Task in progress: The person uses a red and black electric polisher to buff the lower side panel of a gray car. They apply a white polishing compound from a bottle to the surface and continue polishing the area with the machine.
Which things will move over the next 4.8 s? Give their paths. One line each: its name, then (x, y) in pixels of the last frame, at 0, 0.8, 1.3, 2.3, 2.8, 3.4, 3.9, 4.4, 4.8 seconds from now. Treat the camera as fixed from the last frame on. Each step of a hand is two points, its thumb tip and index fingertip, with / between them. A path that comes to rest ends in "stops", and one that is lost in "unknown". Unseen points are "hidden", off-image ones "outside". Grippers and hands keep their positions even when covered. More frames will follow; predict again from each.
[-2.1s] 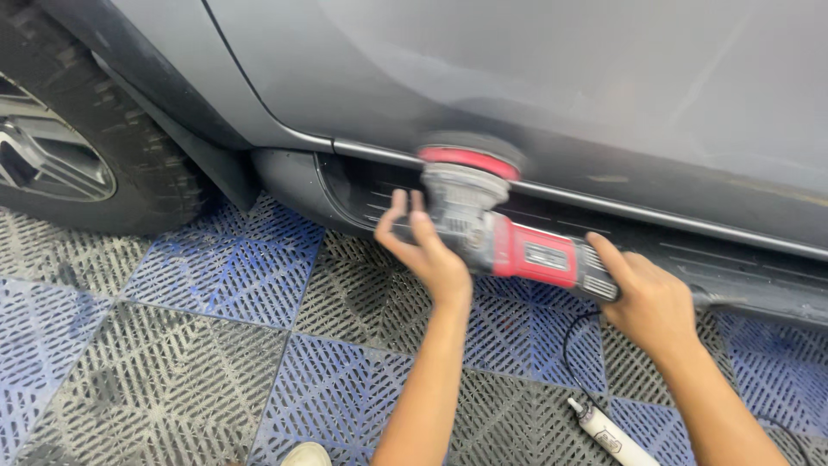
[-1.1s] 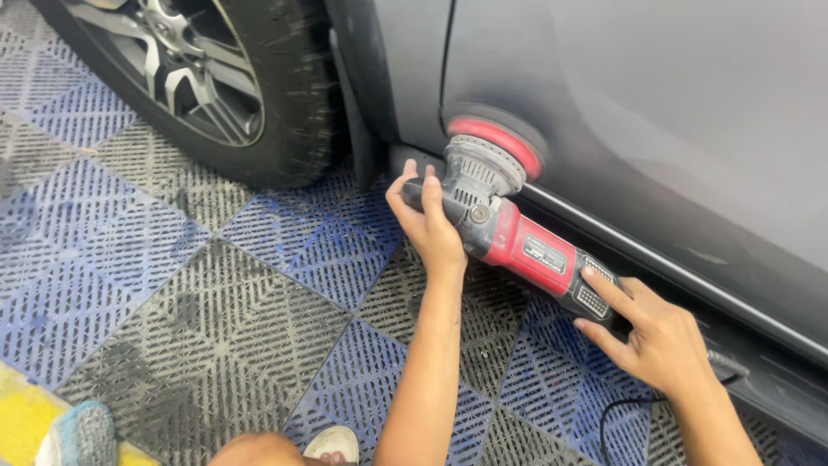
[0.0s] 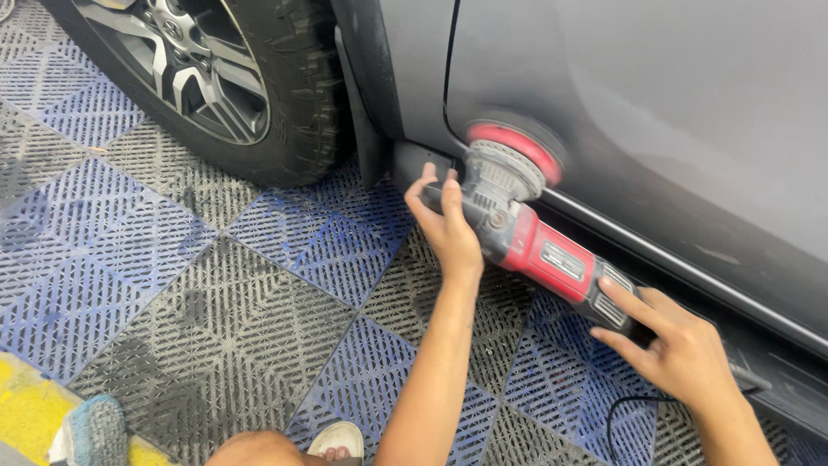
red and black electric polisher: (530, 241) (514, 228) (473, 198) (451, 214) (557, 275) (471, 215) (472, 191) (571, 260) (491, 223)
left hand: (450, 186)/(434, 177) (434, 167)/(415, 159) (388, 135)/(373, 122) (372, 174)/(376, 166) (472, 222)/(474, 218) (387, 166)/(388, 162) (379, 122)/(371, 113) (498, 203)/(469, 188) (419, 162)/(406, 152)
right hand: (599, 337)/(610, 279) (576, 324)/(588, 264) (545, 297)/(554, 232) (518, 299)/(516, 245) (638, 379)/(633, 316) (543, 301)/(544, 247) (551, 292)/(558, 232) (642, 361)/(653, 302) (565, 328)/(571, 273)

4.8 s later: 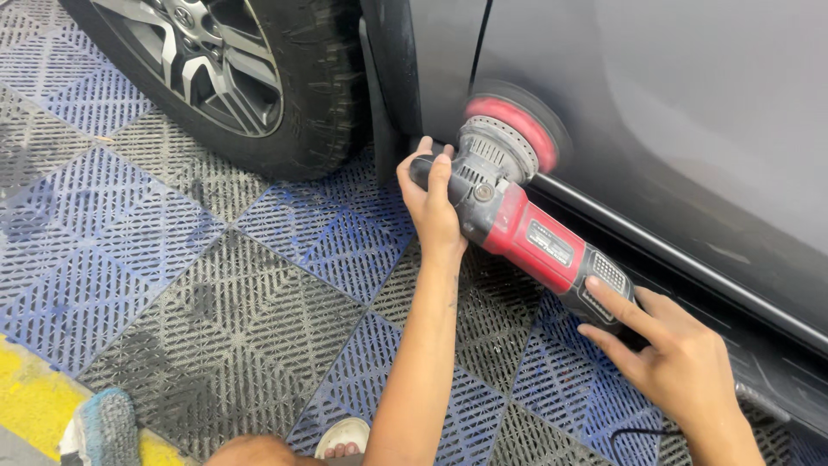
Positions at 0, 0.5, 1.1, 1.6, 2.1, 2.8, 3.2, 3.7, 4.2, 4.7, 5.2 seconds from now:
red and black electric polisher: (516, 224) (520, 221) (619, 277) (531, 211) (694, 314) (592, 265) (701, 324) (741, 355) (626, 283) (550, 249) (695, 320)
left hand: (442, 159)/(427, 148) (443, 157)/(430, 146) (545, 213)/(516, 198) (457, 133)/(426, 121) (666, 253)/(606, 216) (531, 195)/(497, 178) (674, 255)/(607, 221) (724, 288)/(656, 250) (566, 220)/(536, 205) (474, 193)/(459, 183) (641, 254)/(595, 230)
right hand: (591, 332)/(599, 277) (589, 330)/(599, 275) (680, 378)/(699, 325) (604, 318)/(621, 264) (708, 399)/(743, 337) (665, 362)/(682, 291) (733, 414)/(760, 345) (763, 438)/(799, 377) (682, 356)/(710, 306) (631, 317)/(648, 269) (733, 392)/(762, 337)

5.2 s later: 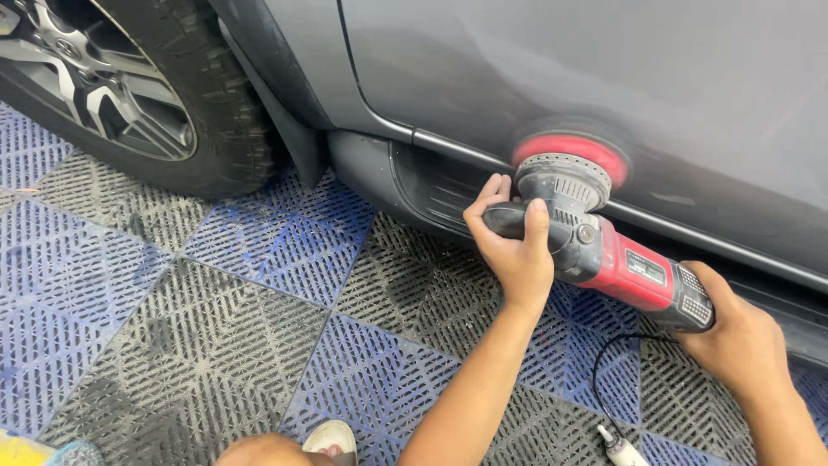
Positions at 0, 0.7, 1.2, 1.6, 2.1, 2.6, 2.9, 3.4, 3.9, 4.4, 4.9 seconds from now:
red and black electric polisher: (611, 259) (599, 281) (533, 348) (518, 362) (513, 365) (511, 365) (508, 371) (497, 381) stops
left hand: (539, 204)/(497, 189) (512, 213)/(511, 201) (426, 236)/(441, 244) (408, 167)/(411, 171) (438, 129)/(443, 146) (442, 137)/(442, 137) (441, 134)/(441, 138) (441, 132)/(442, 138) (439, 131)/(442, 134) (443, 122)/(450, 137) (443, 124)/(445, 133)
right hand: (665, 321)/(683, 263) (634, 351)/(655, 287) (644, 393)/(624, 330) (612, 386)/(581, 347) (604, 393)/(571, 351) (601, 394)/(568, 352) (599, 402)/(564, 356) (589, 403)/(553, 361) (588, 404)/(553, 361) stops

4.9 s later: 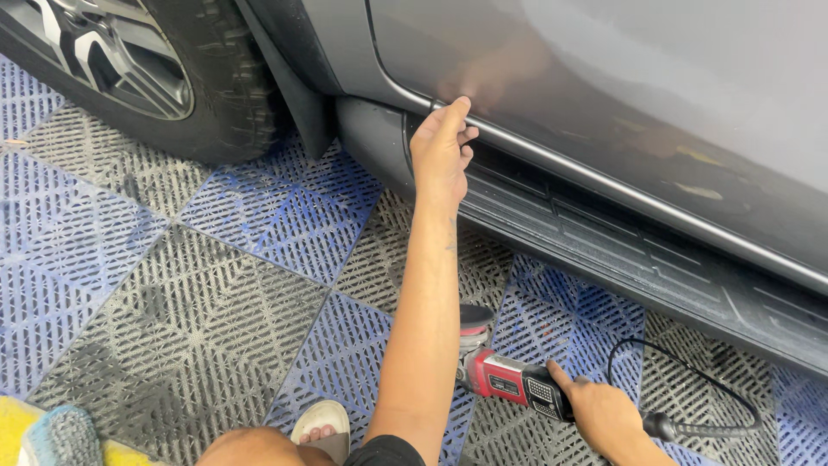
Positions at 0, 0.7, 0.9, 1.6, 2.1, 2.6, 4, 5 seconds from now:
red and black electric polisher: (492, 375) (490, 375) (491, 376) (490, 377) (489, 376) (500, 387) (479, 399) (484, 399)
white polishing compound bottle: (619, 449) (619, 449) (619, 449) (619, 449) (619, 449) (619, 449) outside (637, 433)
left hand: (463, 97)/(465, 108) (463, 102)/(465, 110) (490, 110)/(476, 121) (495, 115)/(479, 117) (498, 127)/(478, 120) (586, 362)/(590, 343) (521, 394)/(521, 376) (537, 378)/(529, 360)
right hand: (582, 405)/(553, 361) (582, 407)/(552, 361) (580, 407)/(552, 361) (581, 406)/(553, 361) (577, 407)/(551, 363) (559, 436)/(549, 374) outside (542, 399)/(570, 370)

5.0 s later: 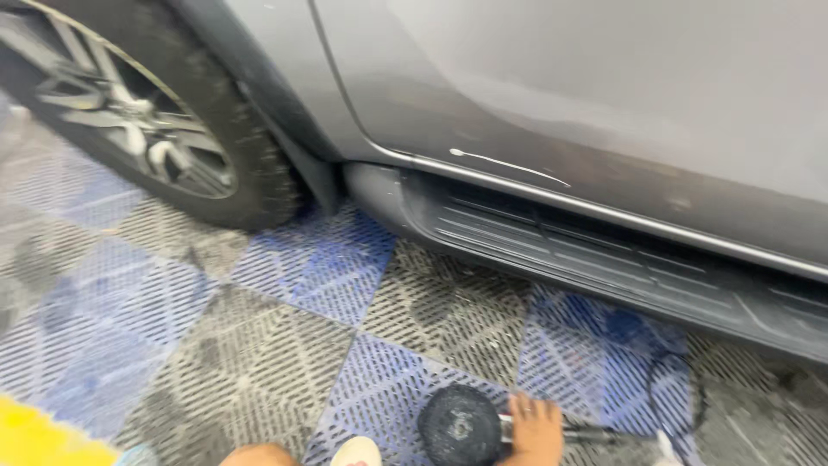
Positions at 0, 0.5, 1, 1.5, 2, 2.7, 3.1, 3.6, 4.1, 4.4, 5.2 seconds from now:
red and black electric polisher: (507, 430) (509, 421) (510, 412) (544, 313) (492, 232) (627, 283) (489, 240) (430, 217) (417, 218) (446, 223) (398, 210)
left hand: (558, 404)/(549, 385) (533, 302)/(519, 291) (452, 333)/(460, 347) (445, 279)/(456, 279) (411, 188)/(387, 188) (560, 250)/(508, 233) (421, 206)/(390, 203) (358, 182)/(334, 176) (348, 185)/(332, 177) (372, 189)/(350, 181) (330, 174)/(313, 173)

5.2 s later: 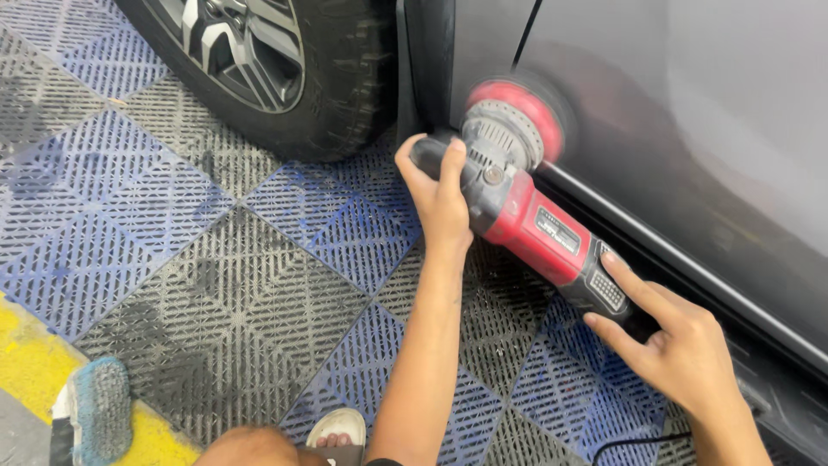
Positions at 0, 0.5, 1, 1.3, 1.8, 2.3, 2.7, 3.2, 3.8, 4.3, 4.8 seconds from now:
red and black electric polisher: (524, 217) (563, 243) (504, 226) (588, 284) (636, 322) (654, 343) (777, 433) (603, 307) (616, 310) (806, 446) (781, 409)
left hand: (456, 148)/(428, 136) (491, 175)/(460, 160) (440, 171)/(422, 158) (517, 230)/(496, 212) (571, 265)/(541, 243) (597, 298)/(567, 272) (735, 408)/(684, 346) (553, 264)/(524, 241) (561, 269)/(533, 245) (792, 448)/(731, 366) (776, 398)/(706, 323)
right hand: (594, 322)/(612, 253) (631, 350)/(646, 286) (578, 327)/(583, 274) (652, 389)/(673, 327) (690, 417)/(716, 354) (748, 437)/(769, 388) outside (698, 396)/(710, 356) (706, 393)/(720, 353) outside outside

